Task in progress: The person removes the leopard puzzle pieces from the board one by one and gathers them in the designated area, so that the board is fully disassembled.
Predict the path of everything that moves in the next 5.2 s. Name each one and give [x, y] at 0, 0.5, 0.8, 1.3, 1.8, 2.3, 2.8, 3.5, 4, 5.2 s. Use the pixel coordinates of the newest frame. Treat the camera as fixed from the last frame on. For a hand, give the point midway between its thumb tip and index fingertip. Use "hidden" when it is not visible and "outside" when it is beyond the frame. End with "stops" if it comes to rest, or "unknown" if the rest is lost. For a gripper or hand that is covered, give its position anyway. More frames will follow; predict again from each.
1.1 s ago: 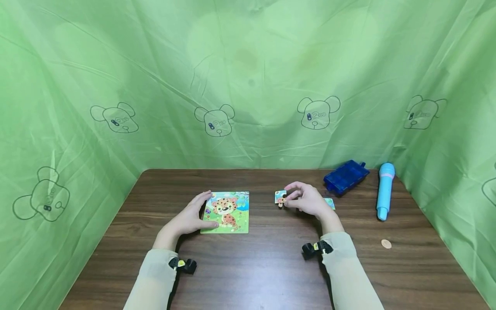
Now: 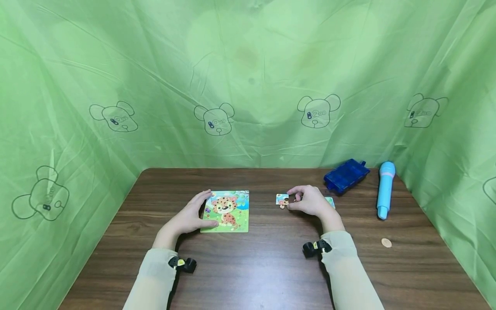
right hand: [288, 202] [287, 202] [287, 201] [287, 201] [259, 195] [243, 208] [239, 212] stops

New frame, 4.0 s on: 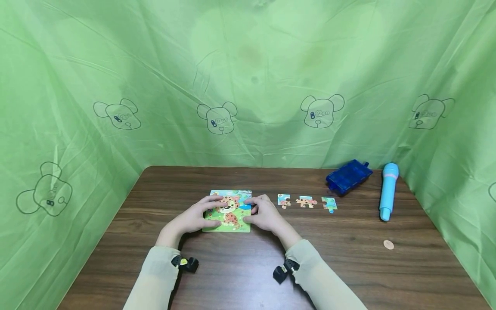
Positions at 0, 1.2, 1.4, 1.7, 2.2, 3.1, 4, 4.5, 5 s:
blue and green edge puzzle piece: [244, 209] [244, 208] [244, 207] [243, 206] [244, 206] [244, 206] [314, 203] [336, 211] [333, 220]
right hand: [242, 213] [242, 212] [243, 210] [243, 208] [245, 208] [246, 207] [320, 200] [342, 209] [339, 219]

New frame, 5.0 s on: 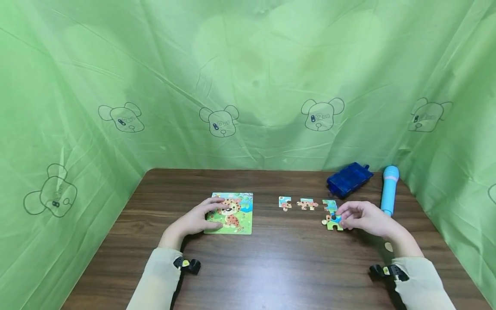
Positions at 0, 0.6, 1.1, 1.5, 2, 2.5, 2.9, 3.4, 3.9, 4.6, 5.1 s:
right hand: [340, 220] [339, 222] [339, 224] [340, 224] [342, 226] [341, 224] [327, 213] [279, 204] [237, 205] [232, 214] [232, 213]

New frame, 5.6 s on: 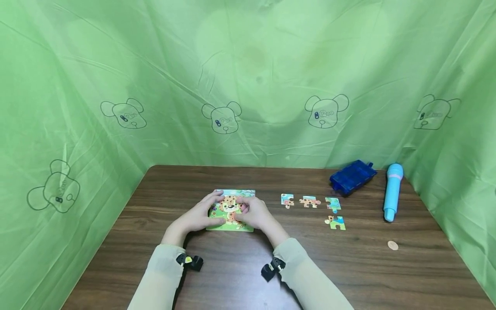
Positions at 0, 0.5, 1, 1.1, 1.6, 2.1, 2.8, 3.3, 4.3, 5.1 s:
leopard face center puzzle piece: [232, 208] [232, 208] [232, 207] [232, 207] [231, 207] [232, 206] [232, 205] [234, 204] [245, 200] [296, 209]
right hand: [233, 210] [233, 212] [234, 212] [234, 212] [233, 211] [234, 212] [234, 205] [237, 204] [247, 197] [301, 207]

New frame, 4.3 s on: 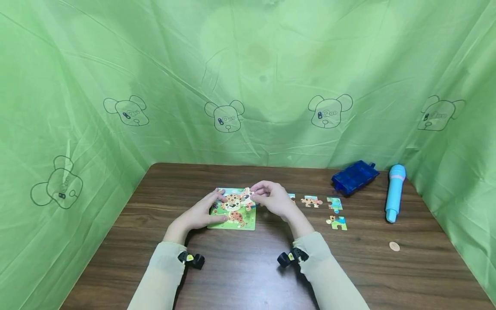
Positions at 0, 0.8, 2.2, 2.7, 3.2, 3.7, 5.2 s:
leopard face center puzzle piece: [247, 199] [298, 209] [315, 218] stops
right hand: [249, 196] [303, 207] [319, 215] [318, 216] [319, 216] [319, 218] [257, 202]

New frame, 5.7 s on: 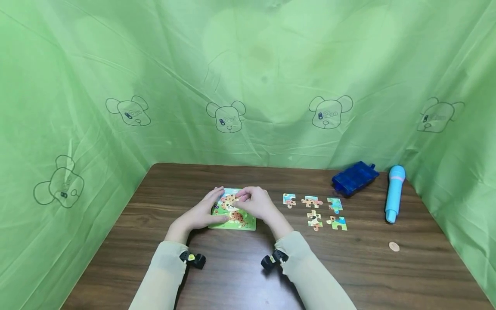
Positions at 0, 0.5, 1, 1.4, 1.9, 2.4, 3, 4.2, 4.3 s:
green butterfly edge puzzle piece: [219, 209] [219, 209] [220, 207] [220, 206] [222, 205] [223, 205] [240, 203] [283, 208] [286, 209]
right hand: [234, 202] [225, 205] [226, 209] [226, 209] [228, 205] [228, 205] [245, 201] [289, 206] [291, 208]

